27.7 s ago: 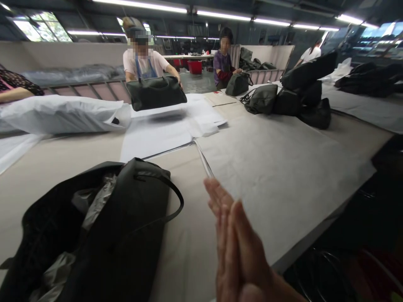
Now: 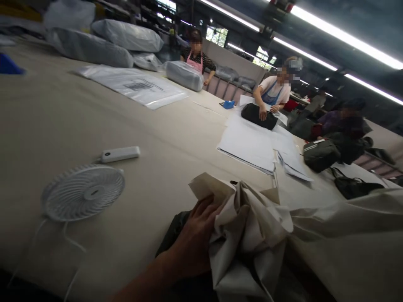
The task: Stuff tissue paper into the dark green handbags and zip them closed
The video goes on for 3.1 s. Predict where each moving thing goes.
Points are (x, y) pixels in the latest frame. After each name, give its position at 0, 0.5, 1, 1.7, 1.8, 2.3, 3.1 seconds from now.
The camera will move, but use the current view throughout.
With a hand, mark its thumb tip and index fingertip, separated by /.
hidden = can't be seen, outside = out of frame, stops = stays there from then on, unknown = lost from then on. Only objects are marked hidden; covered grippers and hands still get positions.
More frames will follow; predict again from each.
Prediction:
dark green handbag: (183, 243) (176, 254) (173, 251) (178, 248) (177, 247) (190, 243) (204, 258)
crumpled tissue paper: (258, 239) (256, 230) (251, 243) (261, 268) (269, 265) (255, 252) (261, 248)
left hand: (227, 248)/(232, 206) (219, 242)/(230, 221) (225, 242)/(236, 222) (214, 270)/(233, 239) (212, 266)/(230, 236) (217, 261)/(221, 251) (238, 226)/(242, 229)

